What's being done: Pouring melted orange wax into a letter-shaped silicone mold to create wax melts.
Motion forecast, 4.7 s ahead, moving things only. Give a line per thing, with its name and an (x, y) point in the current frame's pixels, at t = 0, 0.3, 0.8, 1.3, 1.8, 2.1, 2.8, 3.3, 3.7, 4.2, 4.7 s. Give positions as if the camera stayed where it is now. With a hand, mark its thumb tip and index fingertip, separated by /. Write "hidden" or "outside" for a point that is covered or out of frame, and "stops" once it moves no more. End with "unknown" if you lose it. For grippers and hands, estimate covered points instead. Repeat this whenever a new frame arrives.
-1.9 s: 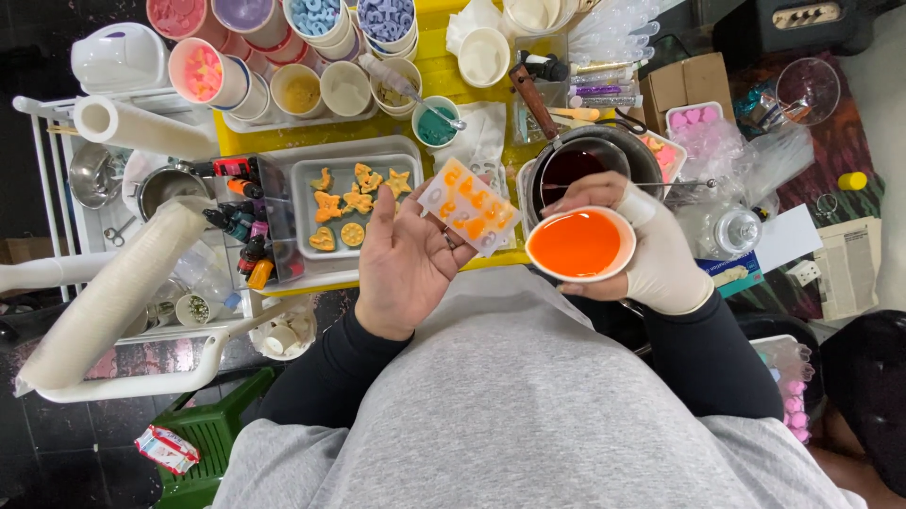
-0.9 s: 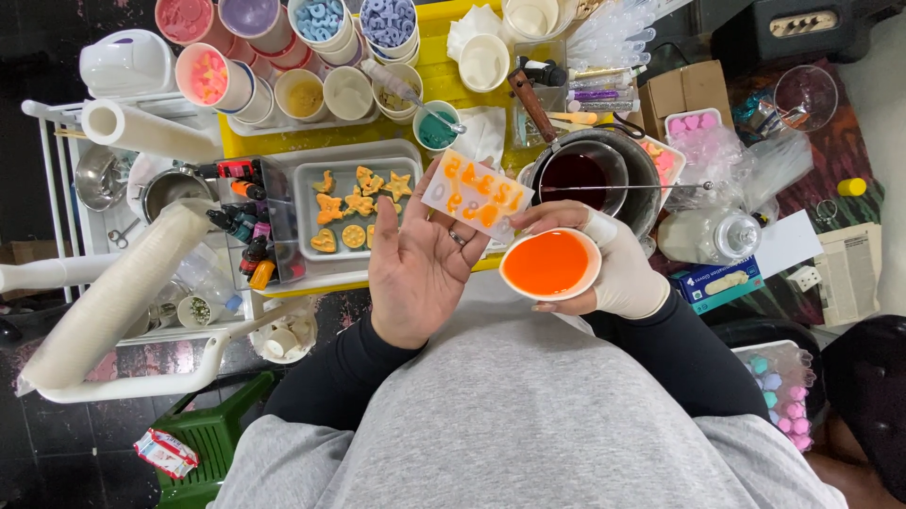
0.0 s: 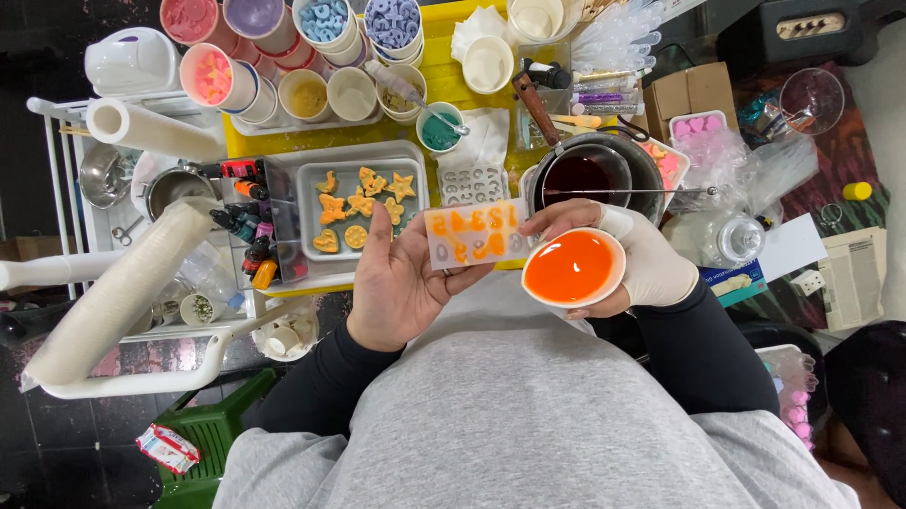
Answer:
paper cup of orange wax: (573, 267) (577, 268) (581, 263) (586, 259) (584, 255) (583, 251) (561, 227) (559, 225) (559, 226) (559, 226) (557, 243)
left hand: (370, 203)/(466, 202) (364, 206)/(473, 207) (364, 208)/(470, 209) (416, 219)/(461, 194) (432, 250)/(458, 192) (422, 243)/(467, 199) (400, 215)/(459, 182) (408, 215)/(454, 173) (412, 213)/(456, 169) (414, 214)/(461, 172) (403, 214)/(447, 165)
right hand: (568, 320)/(549, 240) (577, 320)/(551, 243) (577, 317)/(552, 239) (583, 312)/(563, 232) (577, 310)/(561, 228) (573, 305)/(561, 222) (542, 274)/(543, 196) (537, 270)/(537, 196) (539, 272)/(537, 198) (541, 273)/(539, 199) (540, 290)/(538, 215)

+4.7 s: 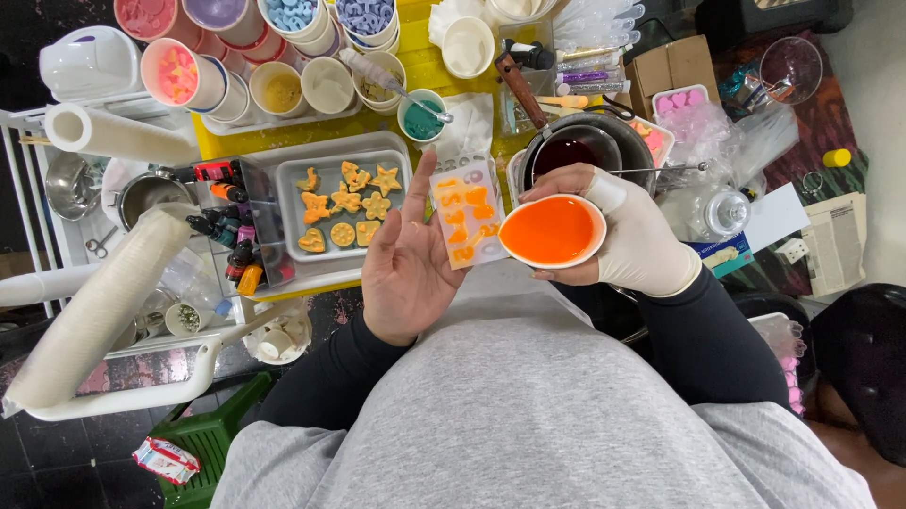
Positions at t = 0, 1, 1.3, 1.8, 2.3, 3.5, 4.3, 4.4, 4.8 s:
translucent silicone number mold: (469, 215) (468, 217) (465, 212) (466, 208) (464, 210) (474, 226) stops
paper cup of orange wax: (552, 230) (553, 229) (553, 236) (553, 239) (548, 239) (551, 195) stops
left hand: (391, 208)/(434, 155) (390, 208)/(434, 157) (385, 205)/(429, 153) (391, 202)/(431, 148) (388, 205)/(428, 151) (401, 208)/(452, 174) (404, 210)/(463, 181) stops
right hand: (536, 280)/(531, 202) (534, 276)/(532, 199) (537, 283)/(537, 207) (535, 283)/(538, 212) (532, 282)/(530, 211) (532, 242)/(536, 166) stops

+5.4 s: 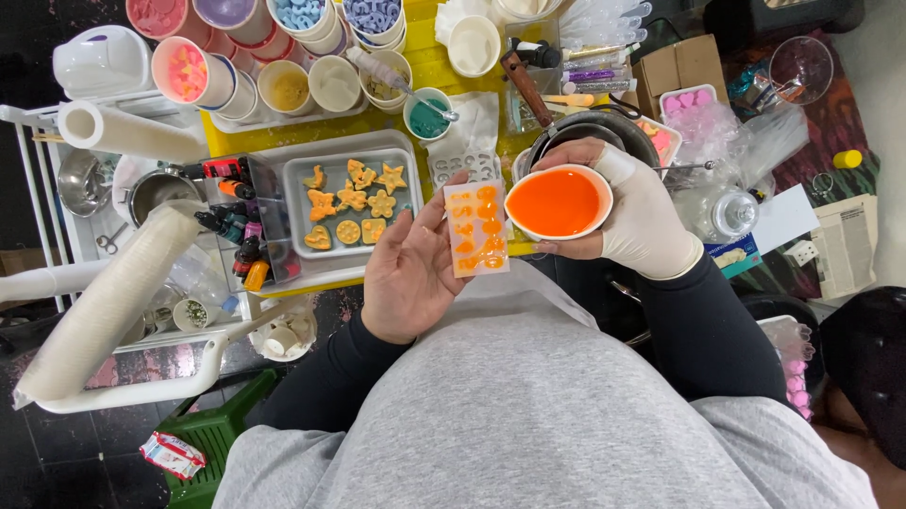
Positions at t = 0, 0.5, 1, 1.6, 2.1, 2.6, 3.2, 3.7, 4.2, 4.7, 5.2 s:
translucent silicone number mold: (477, 228) (471, 235) (448, 230) (404, 211) (404, 220) (408, 224) (413, 227) (432, 243) (434, 268) (423, 265) (388, 256)
paper cup of orange wax: (558, 202) (563, 208) (561, 219) (527, 252) (483, 239) (484, 230) (475, 229) stops
left hand: (403, 208)/(465, 179) (385, 204)/(459, 183) (370, 202)/(444, 193) (332, 191)/(396, 178) (335, 202)/(398, 188) (335, 200)/(399, 188) (338, 194)/(403, 181) (351, 198)/(418, 192) (348, 207)/(422, 202) (338, 209)/(410, 206) (337, 238)/(371, 220)
right hand: (538, 249)/(544, 174) (542, 259)/(548, 176) (540, 269)/(546, 187) (506, 294)/(518, 222) (464, 266)/(480, 218) (465, 253)/(486, 210) (463, 264)/(480, 198) (470, 281)/(472, 203) (458, 293)/(396, 246) (446, 294)/(380, 250) (406, 281)/(349, 231)

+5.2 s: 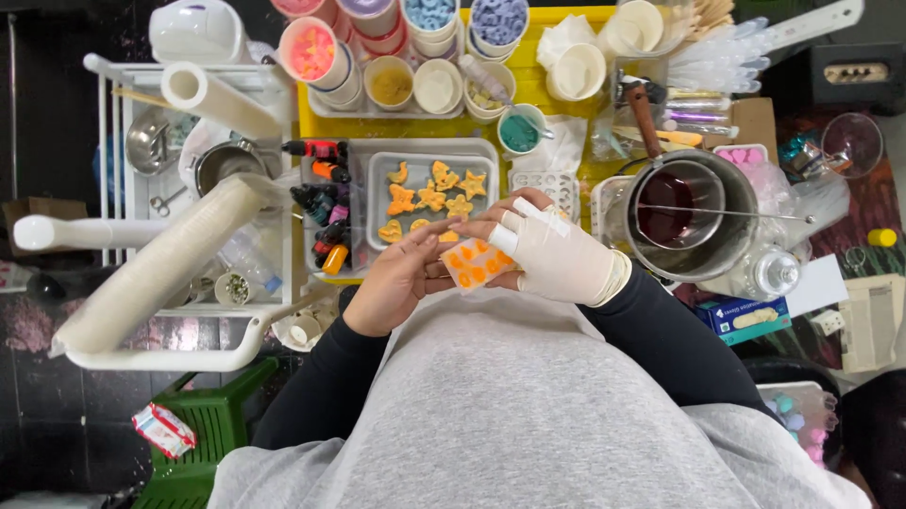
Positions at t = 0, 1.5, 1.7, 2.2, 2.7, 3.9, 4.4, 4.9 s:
translucent silicone number mold: (486, 257) (446, 165) (442, 161) (422, 152) stops
small gray tray of wax shapes: (432, 202) (421, 209) (418, 208) (422, 224) stops
left hand: (429, 233)/(457, 220) (409, 264)/(410, 253) (413, 259)/(405, 260) (411, 271)/(408, 272) (420, 265)/(406, 274) stops
right hand: (495, 285)/(456, 228) (441, 198)/(443, 141) (439, 192)/(439, 139) (422, 178)/(418, 129) (413, 173)/(410, 127) (422, 169)/(416, 123) (441, 152)/(430, 128) (449, 147)/(434, 126)

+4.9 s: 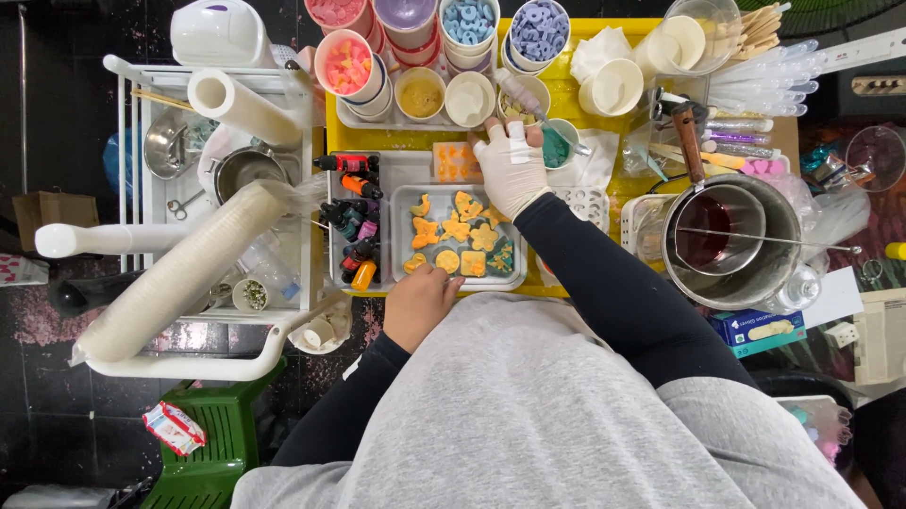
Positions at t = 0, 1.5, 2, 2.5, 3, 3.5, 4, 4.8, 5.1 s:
left hand: (462, 282)/(439, 290) (457, 288)/(444, 287) (446, 284)/(453, 280) (460, 281)/(452, 279) (464, 280)/(454, 280) (481, 268)/(472, 262) (536, 257)/(531, 242) (564, 266)/(568, 260) (574, 269)/(580, 263)
right hand: (490, 159)/(476, 137) (472, 186)/(478, 149) (472, 186)/(479, 147) (475, 193)/(479, 150) (475, 193)/(482, 154) (521, 189)/(528, 172) (594, 284)/(603, 278) (656, 289)/(643, 290) (663, 294)/(658, 290)

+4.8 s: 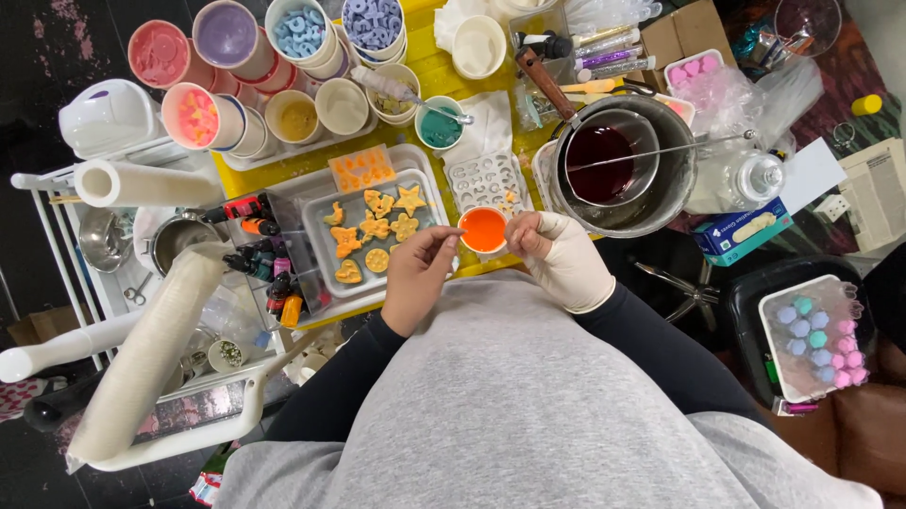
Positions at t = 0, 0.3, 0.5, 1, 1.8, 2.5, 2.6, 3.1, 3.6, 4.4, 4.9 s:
paper cup of orange wax: (483, 229) (483, 229) (483, 229) (483, 229) (488, 225) (465, 233) (460, 235) (416, 193) (382, 170) (378, 163) (407, 150)
left hand: (454, 240)/(460, 233) (463, 241)/(471, 232) (461, 241)/(469, 233) (464, 242)/(461, 218) (501, 253)/(470, 187) (463, 266)/(403, 198) (453, 266)/(390, 203) (406, 288)/(323, 251) (388, 284)/(316, 251) (386, 282)/(321, 246) (374, 275)/(347, 252)
right hand: (527, 237)/(521, 241) (538, 239)/(533, 237) (542, 244)/(534, 232) (495, 235)/(502, 228) (499, 250)/(505, 215) (452, 281)/(439, 205) (443, 283)/(429, 210) (378, 236)/(376, 175) (340, 206)/(341, 155) (335, 199)/(336, 148) (358, 190)/(365, 125)

